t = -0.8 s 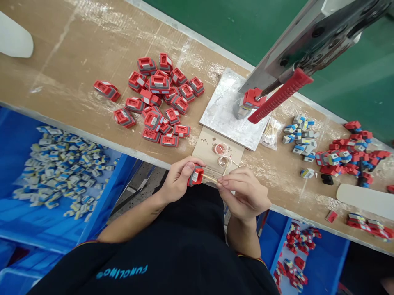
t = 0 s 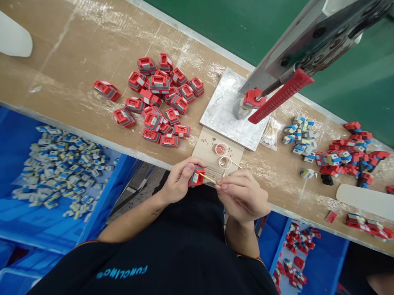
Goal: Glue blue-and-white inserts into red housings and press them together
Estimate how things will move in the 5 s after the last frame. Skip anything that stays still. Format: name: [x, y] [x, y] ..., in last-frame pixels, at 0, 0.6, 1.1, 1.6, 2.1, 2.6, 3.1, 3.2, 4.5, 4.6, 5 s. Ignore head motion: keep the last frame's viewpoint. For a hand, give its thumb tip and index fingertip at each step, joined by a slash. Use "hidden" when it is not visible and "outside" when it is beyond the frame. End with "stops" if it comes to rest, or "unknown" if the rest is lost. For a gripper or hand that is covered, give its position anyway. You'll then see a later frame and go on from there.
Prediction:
red toy housing: [197, 177] [195, 176] [195, 178] [195, 178] [189, 164] [183, 172] [216, 174] [215, 175] [210, 167] [211, 167] [215, 175]
blue-and-white insert: hidden hidden hidden hidden hidden [292, 132] [228, 190] [224, 189] [231, 196] [231, 191] [219, 188]
wooden glue swab: [209, 178] [208, 186] [210, 182] [210, 184] [231, 166] [237, 165] stops
left hand: [195, 162]/[205, 170] [193, 161]/[204, 168] [196, 162]/[203, 172] [196, 160]/[201, 171] [184, 163]/[193, 157] [195, 176]/[188, 160] [216, 183]/[224, 167] [213, 187]/[224, 167] [215, 211]/[213, 162] [219, 214]/[211, 162] [219, 201]/[220, 182]
right hand: [217, 183]/[216, 188] [215, 187]/[215, 194] [217, 184]/[216, 190] [222, 184]/[223, 190] [233, 169]/[235, 161] [290, 139]/[283, 135] [225, 191]/[225, 189] [222, 190]/[224, 187] [223, 197]/[233, 195] [225, 194]/[235, 190] [217, 196]/[219, 190]

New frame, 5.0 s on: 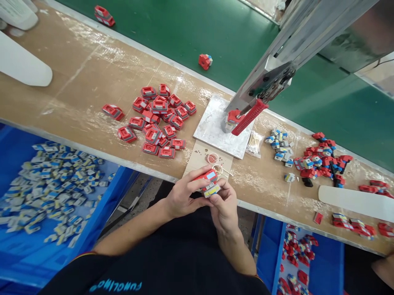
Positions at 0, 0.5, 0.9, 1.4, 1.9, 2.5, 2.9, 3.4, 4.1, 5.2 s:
red toy housing: [207, 179] [207, 190] [160, 133] [140, 137] [145, 137] [232, 108] [238, 111] [239, 114] stops
blue-and-white insert: [212, 190] [206, 204] [153, 141] [132, 150] [150, 150] hidden hidden hidden hidden hidden
red housing with blue-and-white insert: [234, 118] [234, 118] [234, 118] [234, 118] [259, 132] [327, 132] stops
red press lever: [249, 117] [249, 117] [249, 116] outside [363, 1] [363, 1] hidden [300, 86] [280, 96] [280, 94]
left hand: [212, 203]/[211, 183] [204, 212]/[208, 183] [144, 144]/[154, 136] [118, 153]/[134, 139] [146, 151]/[141, 135] [229, 119]/[233, 106] [234, 123]/[239, 113] [239, 124]/[244, 114] [234, 124]/[240, 116] [238, 124]/[241, 116]
right hand: [210, 196]/[212, 193] [208, 211]/[207, 180] [232, 150]/[232, 134] [374, 70]/outside [256, 123]/[256, 129] [310, 69]/[311, 73] unknown

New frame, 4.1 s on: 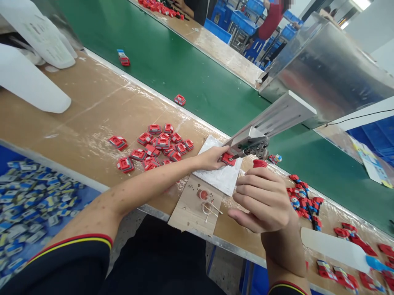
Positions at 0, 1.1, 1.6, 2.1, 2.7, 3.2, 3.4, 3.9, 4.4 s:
red toy housing: [180, 100] [180, 100] [180, 100] [208, 111] [167, 204] [185, 224] [189, 234] [186, 238] [185, 238]
wooden glue swab: [215, 208] [215, 208] [215, 208] [215, 208] [210, 206] [223, 215] [214, 238] [194, 239] [193, 238]
red press lever: [260, 166] [260, 163] [239, 167] stops
left hand: [226, 164]/[231, 159] [229, 164]/[232, 158] [222, 169]/[230, 158] [215, 109]/[212, 106] [161, 205]/[168, 187] [192, 232]/[194, 205] [191, 242]/[194, 228] [189, 247]/[188, 237] [187, 247]/[186, 238]
right hand: [225, 210]/[235, 209] [226, 207]/[245, 219] [215, 196]/[228, 206] [234, 233]/[232, 237] [211, 212]/[208, 213] [228, 218]/[230, 222] [223, 239]/[226, 244] [201, 238]/[202, 245] [200, 239]/[200, 245]

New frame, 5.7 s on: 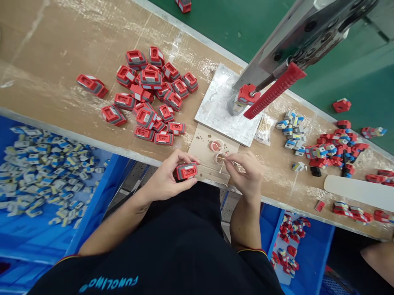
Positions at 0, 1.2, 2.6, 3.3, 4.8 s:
red toy housing: [185, 171] [194, 178] [195, 179] [190, 172] [196, 165]
wooden glue swab: [224, 159] [214, 177] [211, 186] [233, 176] [228, 165]
left hand: [196, 179]/[188, 167] [203, 185]/[202, 174] [204, 186]/[202, 176] [199, 179]/[198, 168] [203, 172]/[204, 159]
right hand: [227, 157]/[224, 163] [222, 178]/[222, 185] [219, 186]/[217, 193] [241, 176]/[244, 179] [233, 166]/[235, 173]

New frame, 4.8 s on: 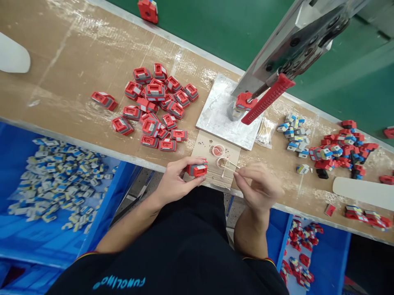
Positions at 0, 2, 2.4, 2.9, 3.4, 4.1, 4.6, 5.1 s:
red toy housing: [198, 170] [172, 168] [184, 163] [200, 167] [213, 167] [218, 194] [160, 129] [166, 130]
blue-and-white insert: hidden hidden hidden [285, 165] [234, 177] [220, 209] [166, 143] [176, 141]
red press lever: [268, 99] [268, 99] [268, 99] [268, 99] [268, 99] [268, 99] [268, 99] [362, 36]
left hand: [205, 177]/[205, 164] [183, 177]/[180, 160] [191, 172]/[185, 156] [211, 179]/[204, 161] [213, 178]/[222, 158] [215, 210]/[223, 186] [166, 148]/[158, 122] [177, 141]/[167, 126]
right hand: [233, 170]/[235, 177] [291, 146]/[283, 145] [289, 138]/[289, 134] [288, 167]/[290, 151] [232, 182]/[237, 170] [212, 236]/[213, 180] [255, 148]/[250, 127] [253, 104]/[260, 98]

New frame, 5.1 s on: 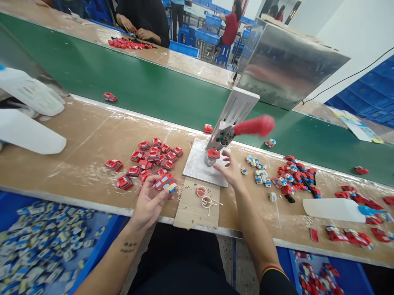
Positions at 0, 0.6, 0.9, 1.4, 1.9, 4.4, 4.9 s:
red toy housing: [214, 153] [214, 154] [216, 155] [248, 138] [267, 133] stops
red toy housing: [163, 181] [205, 188] [249, 134] [215, 131] [210, 151] [213, 154] [213, 154]
red toy housing: [110, 98] [110, 98] [110, 98] [110, 98] [110, 98] hidden [175, 114]
blue-and-white insert: [170, 188] [205, 199] [252, 150] [217, 145] hidden hidden hidden
red press lever: [254, 126] [214, 165] [233, 101] [221, 157] stops
left hand: [171, 188]/[164, 178] [198, 201]/[192, 187] [254, 158]/[237, 131] [220, 148]/[208, 133] [214, 157]/[207, 150] [177, 119]/[173, 111] [186, 115]/[175, 110]
right hand: [217, 157]/[222, 152] [210, 160]/[214, 152] [211, 159]/[214, 154] [243, 134]/[245, 132] [283, 108]/[285, 88] unknown

